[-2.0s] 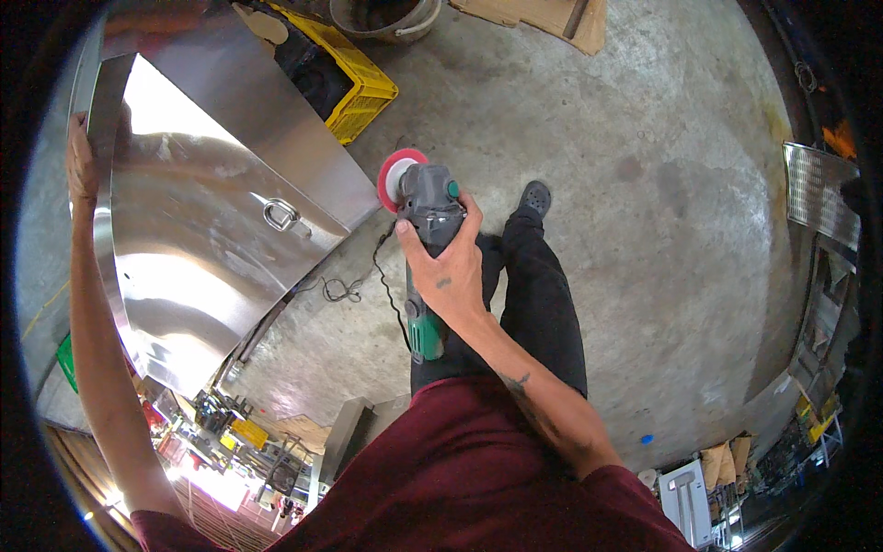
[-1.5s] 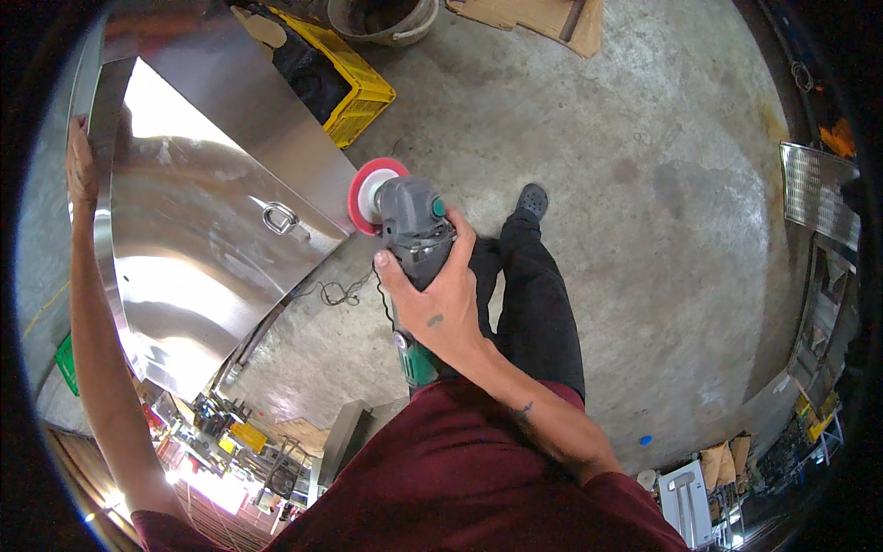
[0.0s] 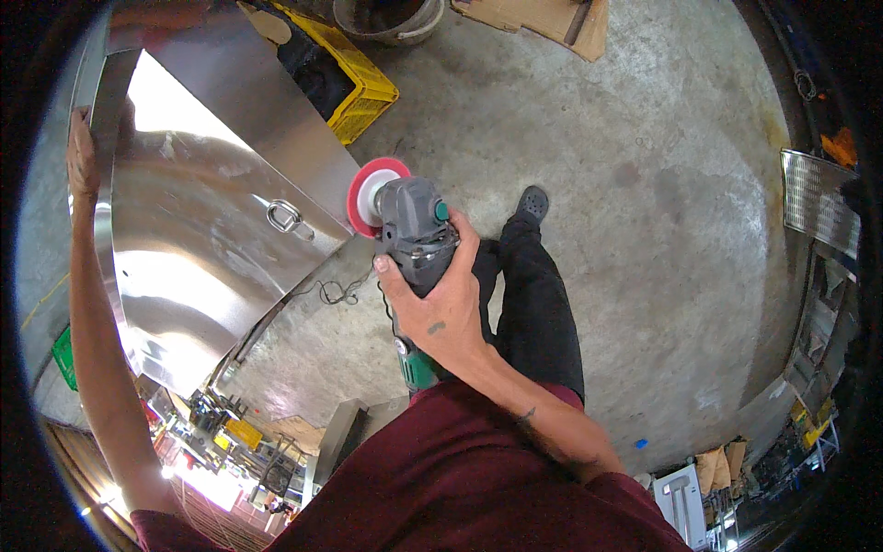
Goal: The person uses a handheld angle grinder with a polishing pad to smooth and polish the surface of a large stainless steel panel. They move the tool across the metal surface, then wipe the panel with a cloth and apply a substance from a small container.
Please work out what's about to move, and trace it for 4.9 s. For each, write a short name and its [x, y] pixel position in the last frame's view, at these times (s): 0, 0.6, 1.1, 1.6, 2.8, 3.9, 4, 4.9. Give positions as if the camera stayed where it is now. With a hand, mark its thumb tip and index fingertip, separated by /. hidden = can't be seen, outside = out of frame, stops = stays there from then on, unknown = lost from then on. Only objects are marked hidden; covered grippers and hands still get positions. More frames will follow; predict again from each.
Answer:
green and grey angle grinder with red pad: [417, 262] [434, 244] [429, 251] [433, 241] [431, 238] [427, 229] stops
left hand: [84, 119]/[93, 107] [82, 121]/[96, 117] [95, 85]/[103, 81] [123, 30]/[134, 23] [119, 24]/[131, 18] [117, 32]/[126, 26] [118, 30]/[127, 28] [119, 28]/[130, 18]
right hand: [379, 266]/[450, 210] [423, 201]/[469, 187] [438, 210]/[480, 210] [439, 212]/[494, 210] [432, 210]/[492, 204] [436, 200]/[479, 201] [434, 199]/[482, 202] [438, 190]/[481, 198]

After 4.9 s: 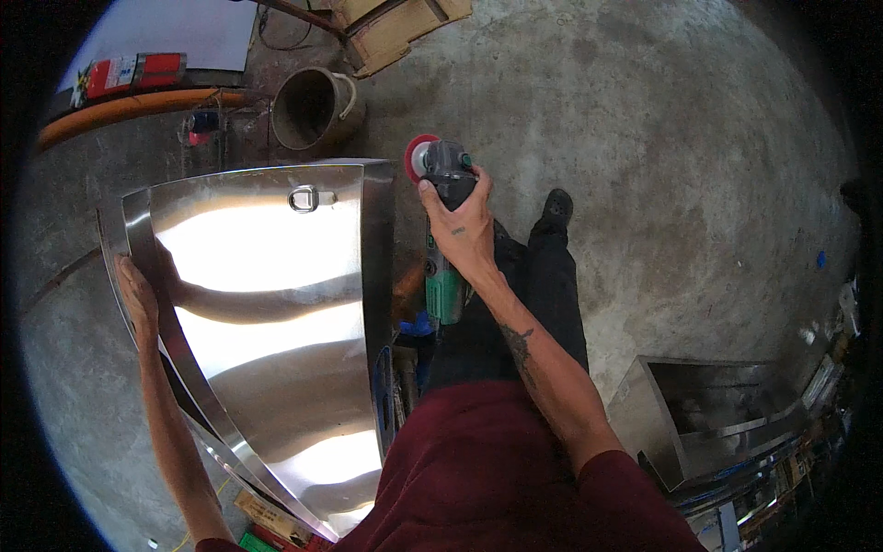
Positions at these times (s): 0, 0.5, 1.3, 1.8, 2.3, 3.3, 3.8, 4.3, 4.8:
green and grey angle grinder with red pad: [444, 224] [442, 222] [442, 220] [432, 230] [480, 233] [443, 231] [439, 229] [436, 230] [393, 236]
left hand: [124, 257]/[129, 251] [124, 257]/[127, 249] [123, 260]/[130, 259] [124, 260]/[129, 254] [130, 253]/[131, 245] [147, 226]/[149, 225] [151, 211]/[151, 212] [145, 215]/[148, 218] [142, 218]/[145, 221]
right hand: [421, 185]/[470, 169] [418, 185]/[470, 161] [415, 193]/[467, 166] [398, 211]/[454, 167] [467, 177]/[508, 175] [393, 235]/[461, 136] [386, 226]/[455, 124] [382, 229]/[450, 126] [337, 232]/[397, 125]

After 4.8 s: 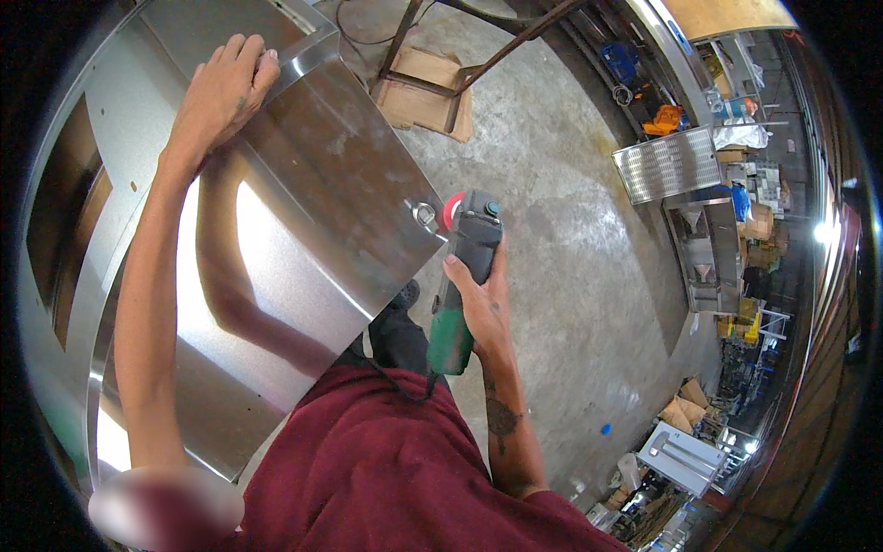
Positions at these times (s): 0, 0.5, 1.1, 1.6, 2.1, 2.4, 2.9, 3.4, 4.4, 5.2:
green and grey angle grinder with red pad: [462, 280] [467, 284] [474, 294] [473, 294] [473, 297] [472, 306] [475, 311] [471, 296] [473, 292] [472, 323]
left hand: [268, 57]/[253, 58] [269, 57]/[254, 56] [269, 58]/[255, 57] [269, 58]/[253, 58] [260, 63]/[244, 65] [256, 75]/[239, 77] [253, 91]/[234, 90] [264, 68]/[248, 69] [272, 54]/[258, 54] [243, 77]/[226, 77]
right hand: [450, 260]/[491, 229] [457, 265]/[498, 235] [467, 273]/[501, 250] [465, 273]/[495, 249] [465, 274]/[495, 240] [464, 284]/[495, 241] [461, 289]/[496, 237] [465, 273]/[499, 239] [466, 270]/[498, 245] [462, 302]/[499, 249]

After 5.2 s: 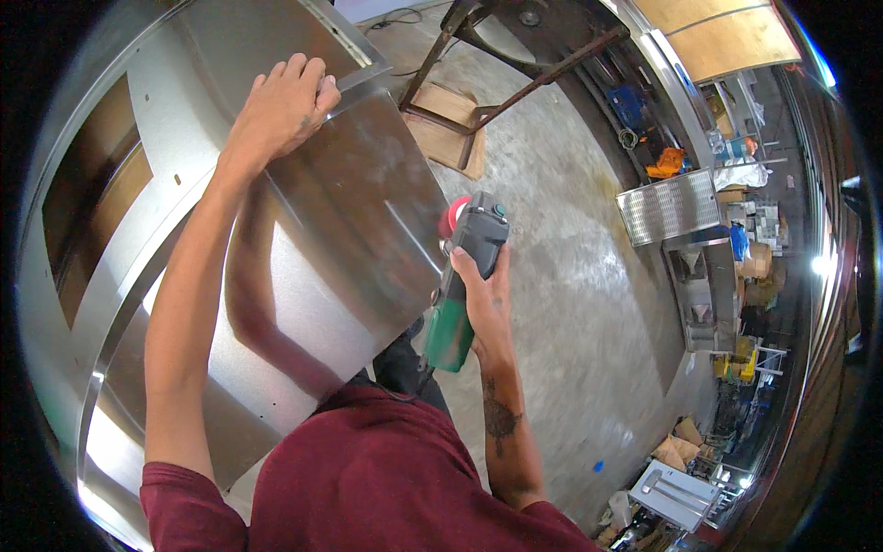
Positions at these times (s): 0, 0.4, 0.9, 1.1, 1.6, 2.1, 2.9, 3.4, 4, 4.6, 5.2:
green and grey angle grinder with red pad: [464, 277] [466, 284] [467, 284] [466, 274] [464, 270] [468, 272] [466, 270] [464, 276] [464, 304] [474, 331] [478, 328]
left hand: [326, 82]/[310, 80] [325, 112]/[306, 108] [333, 114]/[312, 110] [333, 100]/[316, 97] [332, 75]/[319, 72] [333, 74]/[320, 72] [333, 76]/[318, 73] [320, 92]/[302, 86] [320, 139]/[298, 126] [333, 183]/[302, 167] [343, 209]/[310, 192]
right hand: [457, 252]/[487, 227] [455, 257]/[490, 222] [456, 257]/[493, 223] [457, 247]/[493, 219] [461, 245]/[490, 232] [467, 248]/[488, 238] [461, 241]/[489, 222] [452, 246]/[482, 214] [447, 273]/[483, 220] [451, 313]/[500, 226] [450, 315]/[507, 220]

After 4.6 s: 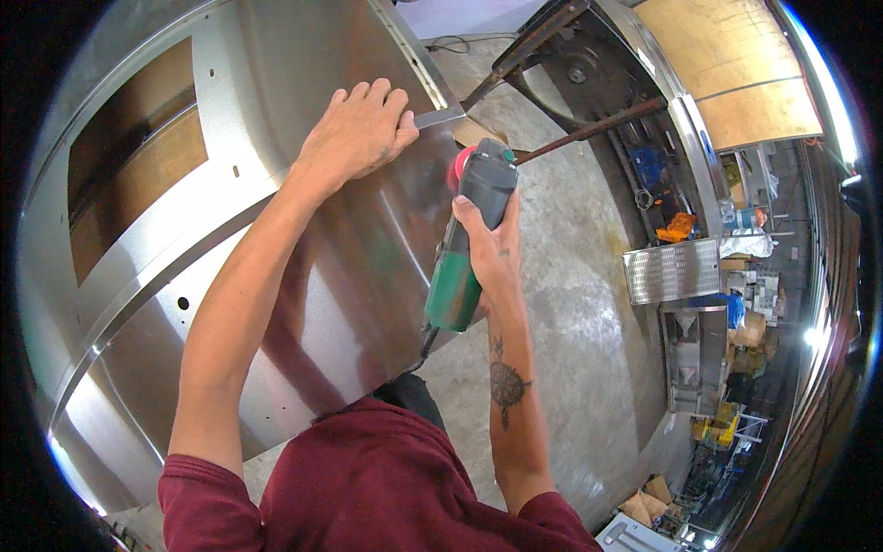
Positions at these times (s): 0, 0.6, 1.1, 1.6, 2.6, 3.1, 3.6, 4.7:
green and grey angle grinder with red pad: [470, 232] [473, 230] [471, 221] [473, 223] [471, 227] [470, 242] [479, 270] [551, 226]
left hand: [408, 119]/[390, 108] [411, 129]/[393, 120] [410, 129]/[393, 118] [405, 117]/[390, 105] [406, 86]/[396, 80] [405, 85]/[396, 79] [404, 85]/[401, 79] [389, 306]/[387, 303]
right hand: [459, 198]/[498, 173] [458, 198]/[503, 169] [457, 190]/[502, 160] [462, 191]/[501, 171] [468, 201]/[497, 195] [471, 219]/[491, 217] [484, 250]/[493, 253] [556, 206]/[554, 204]

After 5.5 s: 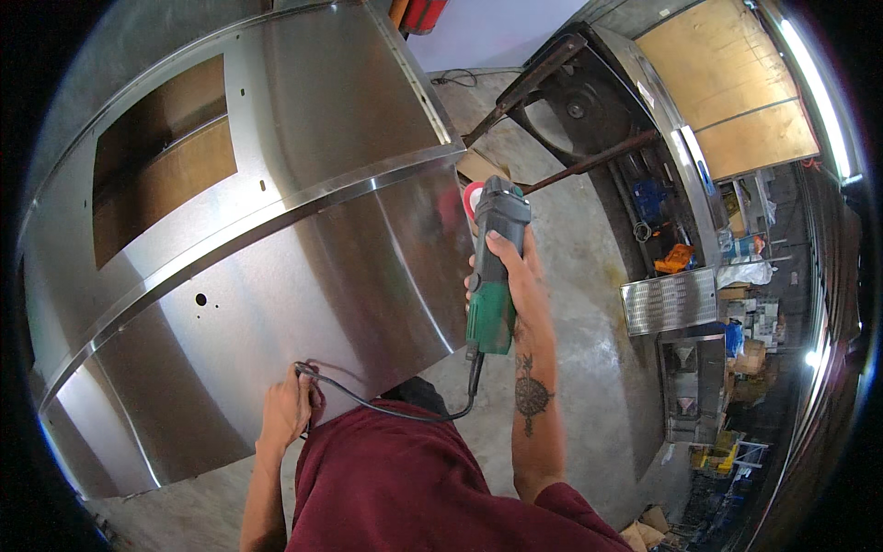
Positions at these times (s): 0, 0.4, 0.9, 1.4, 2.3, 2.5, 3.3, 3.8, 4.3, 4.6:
green and grey angle grinder with red pad: [497, 265] [484, 250] [483, 238] [483, 240] [490, 294] [493, 305] [503, 361] [509, 391] [582, 314] [572, 237]
left hand: [305, 375]/[304, 374] [307, 379]/[309, 380] [308, 379]/[310, 381] [307, 382]/[309, 383] [304, 379]/[308, 381] [301, 380]/[306, 380] [295, 390]/[306, 381] [322, 395]/[327, 394] [361, 410]/[363, 404] [393, 421]/[389, 419]
right hand: [493, 234]/[499, 221] [480, 216]/[487, 208] [479, 202]/[486, 196] [479, 203]/[487, 197] [494, 264]/[499, 252] [497, 276]/[501, 264] [509, 339]/[514, 328] [517, 370]/[519, 364] [601, 306]/[574, 298] [585, 223]/[563, 225]

